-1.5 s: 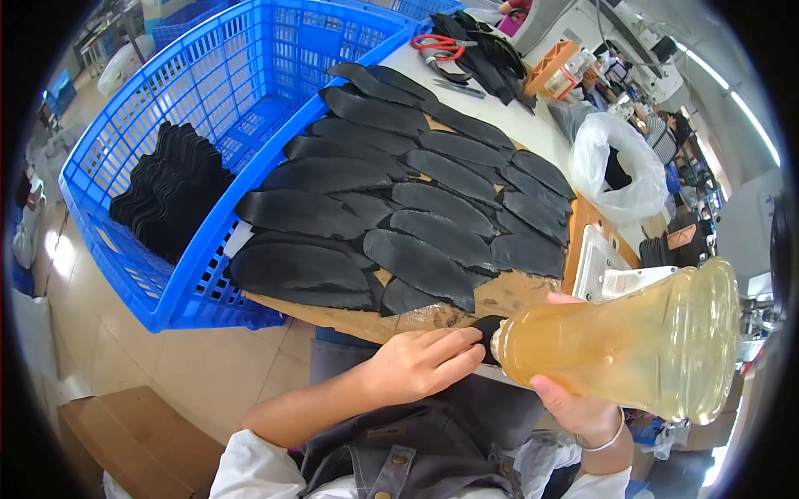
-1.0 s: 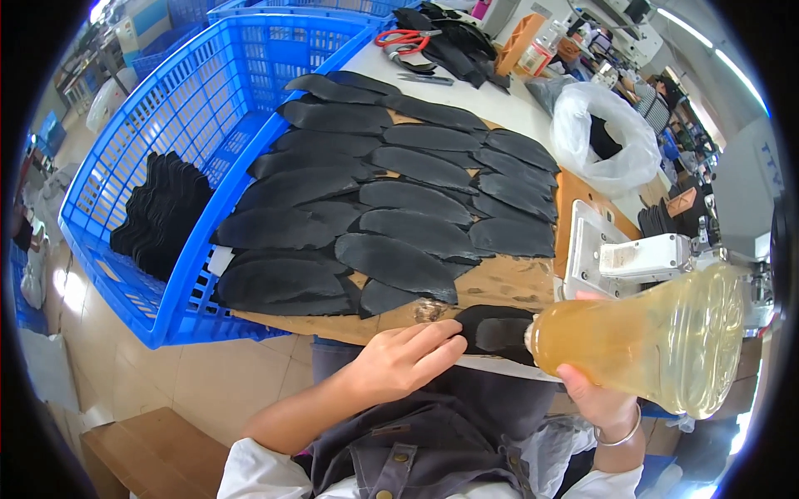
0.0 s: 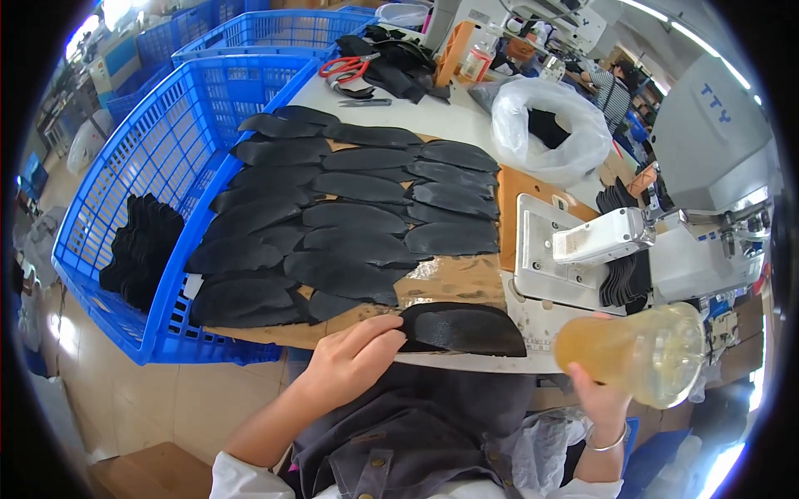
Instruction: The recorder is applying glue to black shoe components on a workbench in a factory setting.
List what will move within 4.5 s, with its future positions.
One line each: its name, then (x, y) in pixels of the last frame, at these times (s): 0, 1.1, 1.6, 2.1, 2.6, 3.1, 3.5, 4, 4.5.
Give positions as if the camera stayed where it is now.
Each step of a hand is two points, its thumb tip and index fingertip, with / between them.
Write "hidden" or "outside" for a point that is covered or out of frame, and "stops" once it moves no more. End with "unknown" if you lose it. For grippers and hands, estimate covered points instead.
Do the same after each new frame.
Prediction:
plastic bottle of yellow glue: (628, 353) (597, 358) (575, 345) (568, 333) (580, 342) (579, 345) (591, 349) (566, 318) (545, 296)
black shoe piece: (462, 329) (466, 331) (485, 323) (380, 186) (436, 90) (472, 164) (455, 170) stops
left hand: (394, 351)/(401, 341) (494, 356)/(503, 301) (497, 341)/(503, 320) (402, 195)/(382, 195) (440, 122)/(429, 122) (470, 186)/(461, 175) (463, 168)/(450, 157) (400, 350)/(403, 336) (406, 352)/(403, 339)
right hand: (563, 370)/(601, 320) (616, 376)/(591, 331) (605, 357)/(566, 323) (598, 341)/(559, 313) (609, 353)/(571, 322) (603, 353)/(568, 325) (613, 364)/(582, 327) (499, 371)/(514, 283) (456, 358)/(476, 281)

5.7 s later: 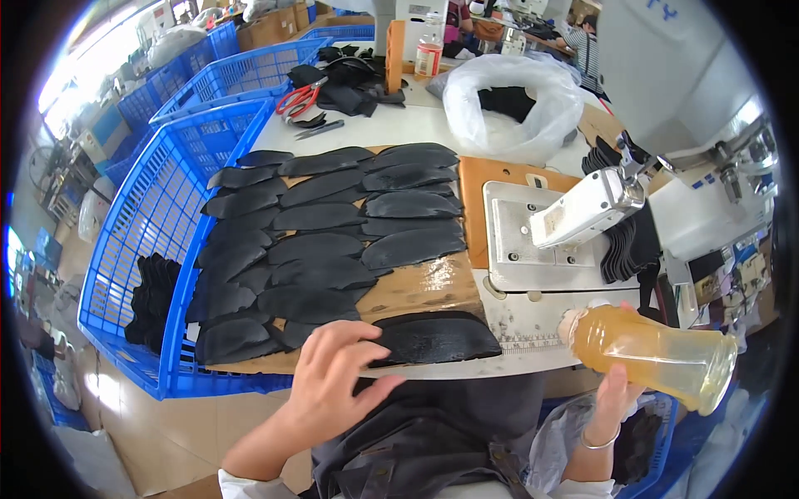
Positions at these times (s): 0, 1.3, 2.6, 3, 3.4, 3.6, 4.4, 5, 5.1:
plastic bottle of yellow glue: (647, 353) (563, 339) (563, 340) (558, 332) (556, 329) (565, 328) stops
black shoe piece: (434, 338) (439, 334) (464, 341) (358, 274) (328, 206) (375, 192) (339, 188) stops
left hand: (394, 375)/(381, 352) (464, 347)/(448, 323) (477, 350)/(476, 335) (346, 255)/(338, 254) (346, 158)/(343, 162) (344, 141)/(345, 145) (345, 182)/(326, 183) (340, 181)/(328, 183) (342, 191)/(331, 188)
right hand: (612, 364)/(639, 310) (599, 343)/(544, 316) (602, 340)/(548, 318) (596, 333)/(542, 309) (594, 329)/(541, 308) (598, 328)/(546, 307) (605, 331)/(554, 310) (604, 333)/(551, 311) (602, 336)/(548, 314)

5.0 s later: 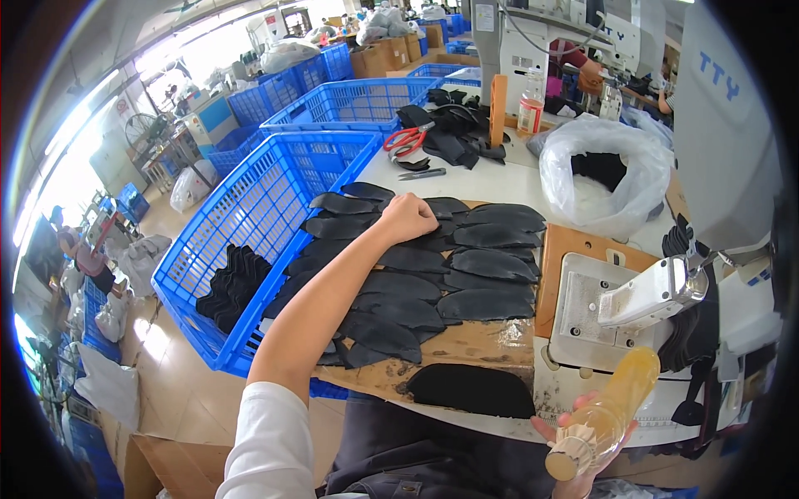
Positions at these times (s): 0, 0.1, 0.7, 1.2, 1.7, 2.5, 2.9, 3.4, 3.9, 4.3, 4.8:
plastic bottle of yellow glue: (605, 414) (604, 414) (614, 409) (515, 374) (545, 386) (580, 428) (664, 449) (631, 442) (600, 425) (598, 412) (599, 403)
black shoe piece: (434, 233) (437, 234) (412, 228) stops
black shoe piece: (471, 389) (471, 389) (471, 389) (471, 389) (471, 389) (471, 389) (471, 389) (508, 397) (509, 404) (504, 390) (380, 275)
left hand: (437, 227)/(426, 225) (437, 236)/(428, 231) (424, 353)/(429, 336) (422, 401)/(420, 390) (421, 403)/(424, 392) (417, 398)/(415, 391) (461, 431)/(468, 388) (504, 418)/(521, 387) (498, 418)/(500, 404) (509, 408)/(511, 389) (369, 260)/(357, 260)
right hand: (639, 422)/(596, 390) (637, 424)/(593, 392) (628, 431)/(601, 379) (433, 419)/(452, 347) (470, 417)/(498, 354) (503, 445)/(542, 392) (637, 463)/(673, 411) (629, 469)/(626, 413) (632, 437)/(592, 401) (635, 418)/(592, 385) (637, 411)/(595, 377)

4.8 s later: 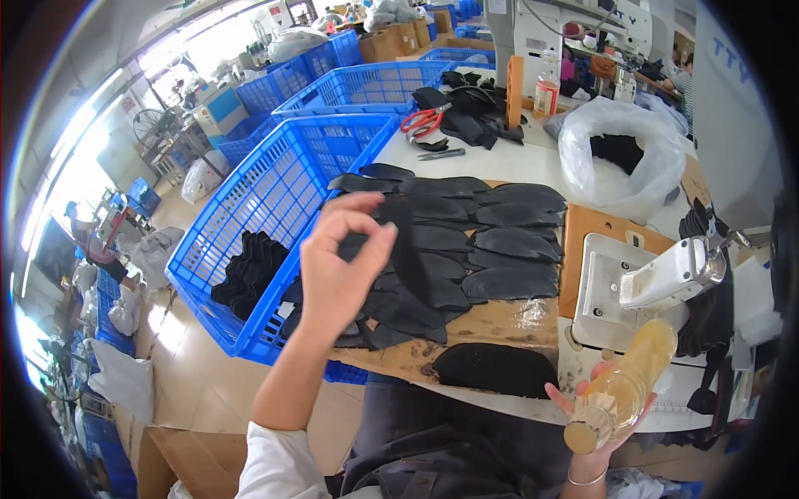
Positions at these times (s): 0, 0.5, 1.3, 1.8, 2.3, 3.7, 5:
plastic bottle of yellow glue: (622, 385) (635, 394) (580, 357) (577, 359) (573, 402) (634, 411) (628, 394)
black shoe piece: (406, 253) (447, 231) (427, 232) stops
black shoe piece: (496, 371) (496, 371) (496, 371) (496, 371) (496, 371) (533, 377) (428, 246)
left hand: (396, 237)/(384, 237) (447, 238)/(433, 233) (442, 379)/(440, 370) (442, 385)/(447, 371) (440, 380)/(442, 370) (533, 414)/(560, 381) (438, 243)/(427, 241)
right hand: (657, 394)/(618, 358) (664, 401)/(628, 366) (484, 410)/(521, 327) (506, 392)/(513, 335) (496, 416)/(519, 351) (661, 423)/(635, 384) (658, 402)/(626, 371)

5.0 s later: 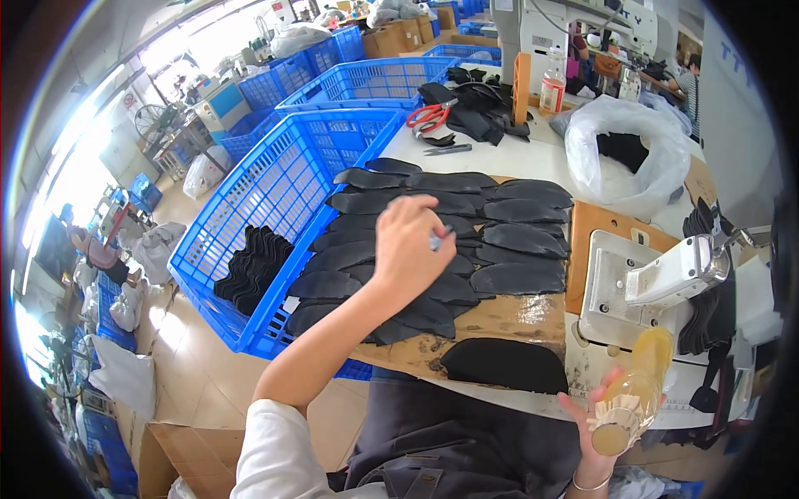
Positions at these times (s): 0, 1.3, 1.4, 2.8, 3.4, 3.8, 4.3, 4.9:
plastic bottle of yellow glue: (633, 390) (547, 351) (546, 355) (670, 416) (659, 414) (659, 414) (637, 410) (684, 418)
left hand: (447, 238)/(436, 236) (444, 379)/(452, 365) (444, 379)/(452, 365) (528, 404)/(547, 361) (540, 386)/(551, 365) (512, 393)/(526, 348) (461, 377)/(465, 348) (517, 403)/(533, 363)
right hand: (661, 399)/(631, 367) (470, 386)/(477, 324) (476, 385)/(478, 323) (664, 438)/(678, 386) (644, 438)/(652, 385) (605, 435)/(648, 365) (584, 424)/(641, 352) (703, 439)/(708, 392)

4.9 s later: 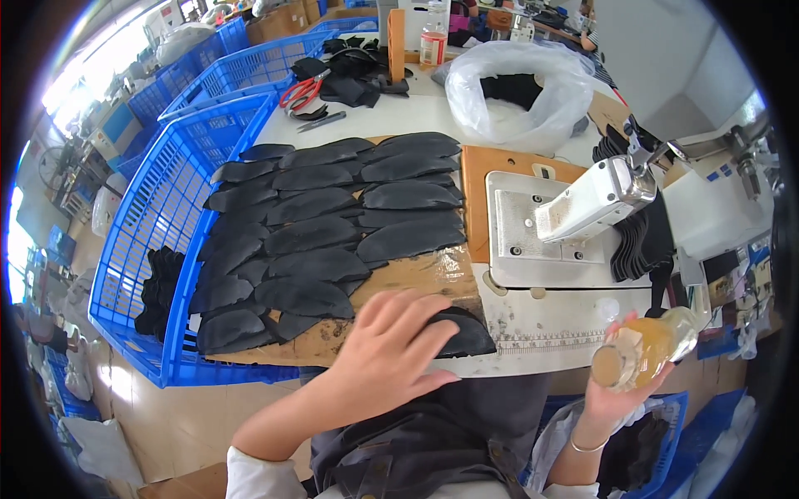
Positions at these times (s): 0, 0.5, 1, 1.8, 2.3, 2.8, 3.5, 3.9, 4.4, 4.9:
plastic bottle of yellow glue: (643, 348) (594, 353) (569, 334) (587, 334) (542, 319) (452, 342) (503, 373) (631, 349) (620, 352) (571, 344)
black shoe piece: (456, 333) (446, 331) (371, 281) (343, 260) (316, 263) stops
black shoe piece: hidden hidden (414, 331) (414, 331) (414, 331) (414, 331) (414, 331) (414, 331) (456, 333) (457, 326)
left hand: (447, 374)/(449, 330) (462, 349)/(460, 328) (344, 290)/(329, 287) (337, 277)/(309, 258) (360, 361)/(365, 344) (364, 364)/(365, 349) (358, 361)/(363, 346) (364, 361)/(354, 350) (454, 364)/(455, 332) (458, 342)/(448, 339)
right hand: (673, 365)/(663, 318) (629, 366)/(588, 325) (608, 336)/(558, 304) (624, 336)/(582, 298) (504, 374)/(519, 280) (376, 378)/(362, 297) (465, 361)/(444, 311) (558, 366)/(600, 306) (626, 375)/(611, 326) (606, 366)/(558, 310)

